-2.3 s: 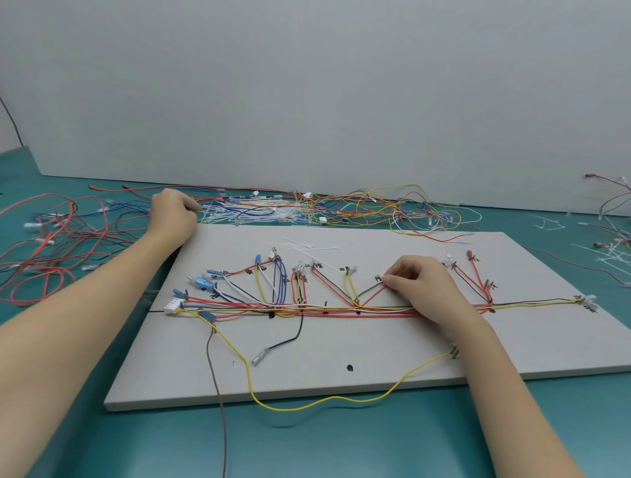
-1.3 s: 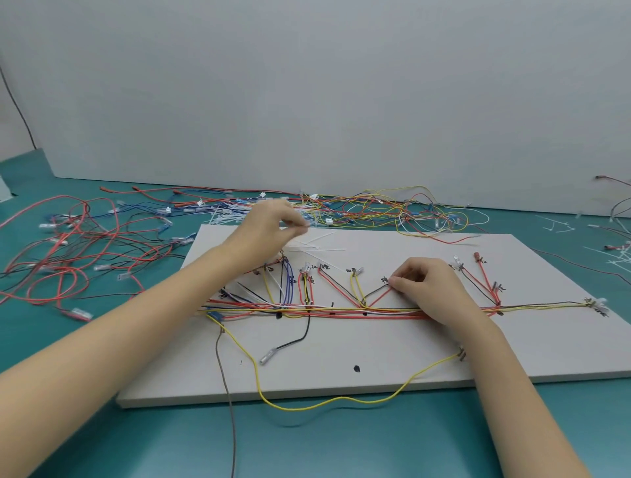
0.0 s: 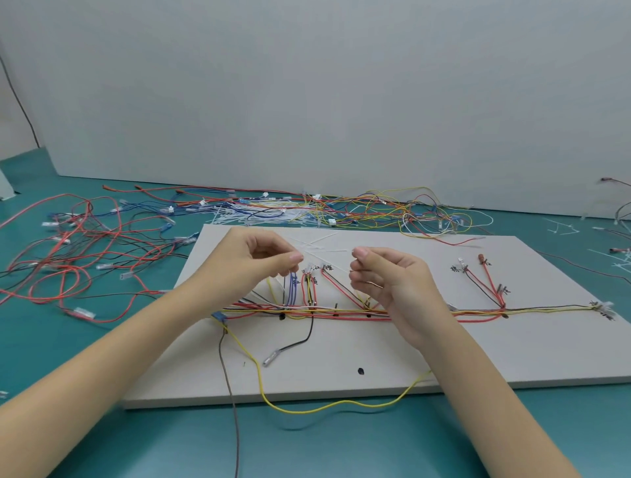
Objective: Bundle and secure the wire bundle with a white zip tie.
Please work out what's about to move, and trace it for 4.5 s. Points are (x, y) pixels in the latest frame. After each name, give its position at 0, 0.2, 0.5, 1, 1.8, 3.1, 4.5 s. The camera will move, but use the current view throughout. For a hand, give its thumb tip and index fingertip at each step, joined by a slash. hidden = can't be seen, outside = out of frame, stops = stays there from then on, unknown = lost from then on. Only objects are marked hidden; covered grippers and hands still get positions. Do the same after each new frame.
long yellow wire: (315, 409) (315, 409) (315, 409) (317, 410) (339, 334) (332, 338) (334, 338)
white zip tie: (327, 251) (332, 251) (317, 243) (308, 246) (308, 247) (275, 280) (273, 291)
left hand: (299, 258)/(301, 263) (304, 272)/(304, 271) (294, 269)/(292, 269) (235, 351)/(245, 327) (283, 299)/(283, 294) (269, 309)/(279, 307) (286, 343)/(285, 319)
right hand: (355, 252)/(351, 256) (358, 251)/(352, 249) (340, 239)/(334, 236) (326, 242)/(323, 233) (324, 240)/(322, 232) (281, 273)/(275, 269) (281, 281)/(273, 277)

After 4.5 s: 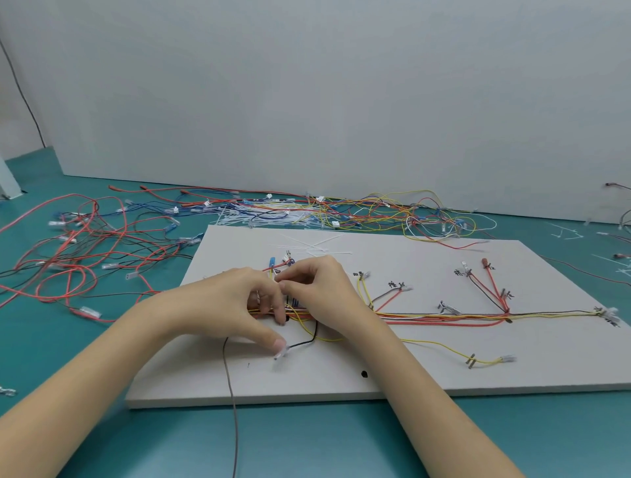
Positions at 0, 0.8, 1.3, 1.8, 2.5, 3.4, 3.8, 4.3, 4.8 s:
left hand: (290, 344)/(288, 320) (277, 278)/(273, 286) (285, 290)/(281, 286) (284, 294)/(275, 277) (280, 297)/(272, 279) (280, 297)/(271, 280) (280, 297)/(269, 281) (285, 295)/(284, 286) (289, 289)/(290, 292)

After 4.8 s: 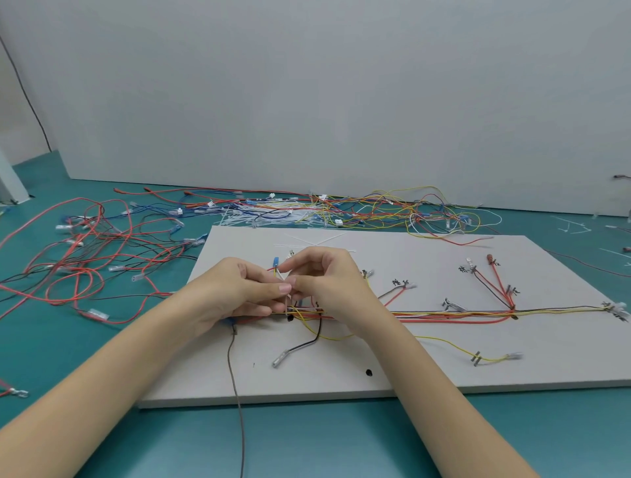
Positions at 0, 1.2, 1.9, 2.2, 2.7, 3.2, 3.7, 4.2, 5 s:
right hand: (290, 281)/(282, 272) (289, 279)/(285, 272) (284, 278)/(291, 286) (290, 269)/(293, 278) (286, 280)/(295, 288) (289, 323)/(309, 310) (297, 311)/(307, 308) (300, 313)/(307, 312) (285, 280)/(292, 290)

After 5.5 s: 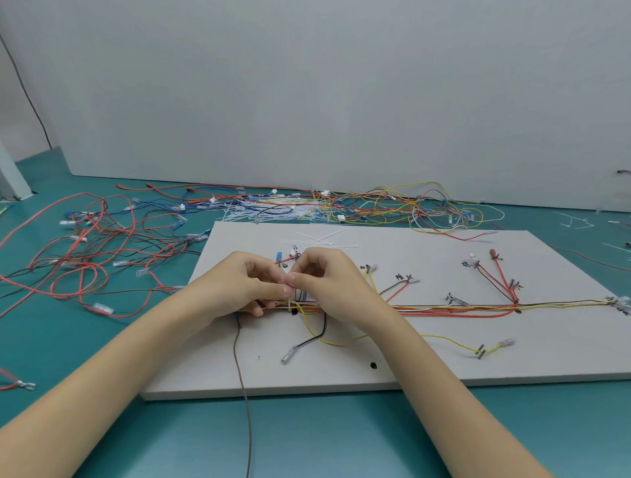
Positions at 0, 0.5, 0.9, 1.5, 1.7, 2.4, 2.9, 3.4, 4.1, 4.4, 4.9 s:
long yellow wire: (347, 343) (347, 343) (347, 343) (347, 343) (347, 343) (347, 343) (359, 318) (355, 318) (358, 305) (347, 295) (355, 306)
short black wire with clear connector: (319, 336) (319, 336) (319, 336) (319, 336) (318, 335) (312, 346) (327, 311) (311, 318) (315, 333) stops
left hand: (293, 292)/(290, 291) (294, 301)/(292, 304) (292, 302)/(289, 306) (300, 306)/(299, 274) (308, 310)/(317, 294) (293, 322)/(300, 327) (307, 325)/(300, 315) (298, 300)/(295, 295) (302, 298)/(296, 292) (275, 275)/(276, 273) (265, 319)/(267, 300)
right hand: (285, 275)/(289, 279) (289, 264)/(292, 268) (287, 272)/(291, 275) (298, 262)/(311, 277) (320, 323)/(323, 324) (314, 355)/(309, 349) (327, 298)/(326, 298) (320, 307)/(314, 315) (311, 268)/(311, 311) (353, 291)/(348, 294) (378, 301)/(375, 295)

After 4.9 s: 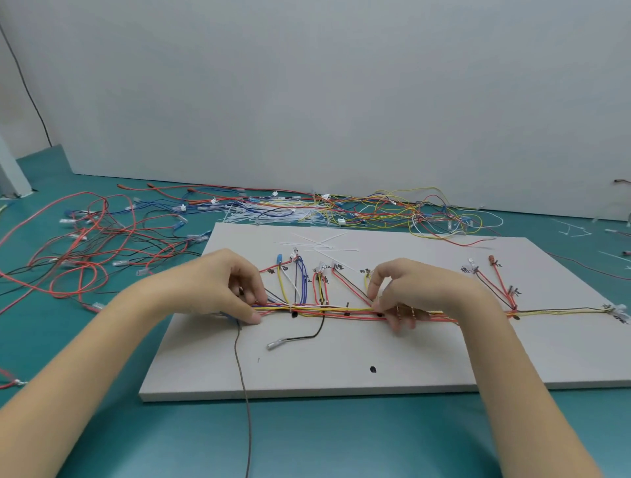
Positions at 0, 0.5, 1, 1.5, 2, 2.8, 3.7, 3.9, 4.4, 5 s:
white zip tie: (301, 243) (301, 243) (301, 243) (301, 243) (302, 246) (333, 247) (347, 245) (381, 225) (380, 272) (372, 250)
left hand: (265, 321)/(268, 302) (279, 314)/(264, 301) (268, 257)/(273, 249) (279, 239)/(284, 236) (268, 236)/(271, 246) (292, 236)/(296, 244) (299, 243)/(306, 246) (297, 237)/(302, 236) (273, 231)/(277, 232) (338, 236)/(332, 255)
right hand: (378, 305)/(375, 299) (373, 306)/(373, 297) (357, 287)/(349, 288) (348, 291)/(343, 293) (348, 289)/(343, 292) (365, 236)/(358, 262) (380, 245)/(371, 256) (406, 239)/(397, 245) (386, 241)/(370, 245) (375, 242)/(357, 243)

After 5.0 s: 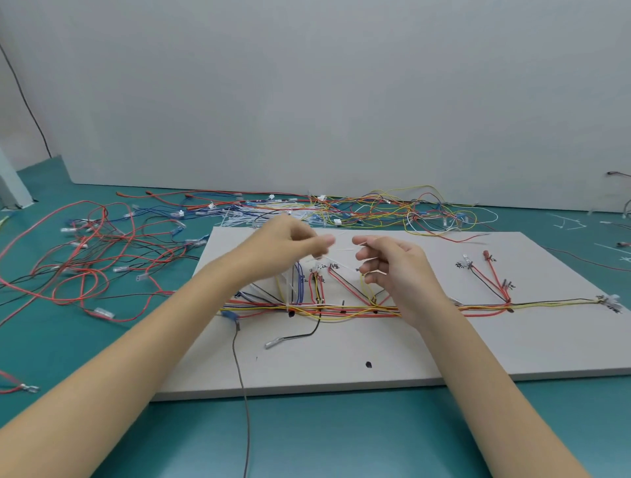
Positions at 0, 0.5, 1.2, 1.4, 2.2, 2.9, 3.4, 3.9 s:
white zip tie: (363, 247) (338, 263) (329, 258) (331, 261) (333, 258) (376, 255) (347, 288) (335, 262)
left hand: (332, 236)/(327, 255) (318, 258)/(309, 277) (317, 233)/(311, 216) (318, 244)/(320, 237) (329, 253)/(329, 261) (306, 280)/(307, 285) (314, 296)/(313, 295) (311, 286)/(305, 291)
right hand: (368, 241)/(351, 242) (365, 259)/(358, 268) (358, 258)/(350, 274) (352, 260)/(344, 275) (343, 253)/(336, 261) (389, 253)/(387, 262) (365, 270)/(362, 280) (357, 272)/(355, 283)

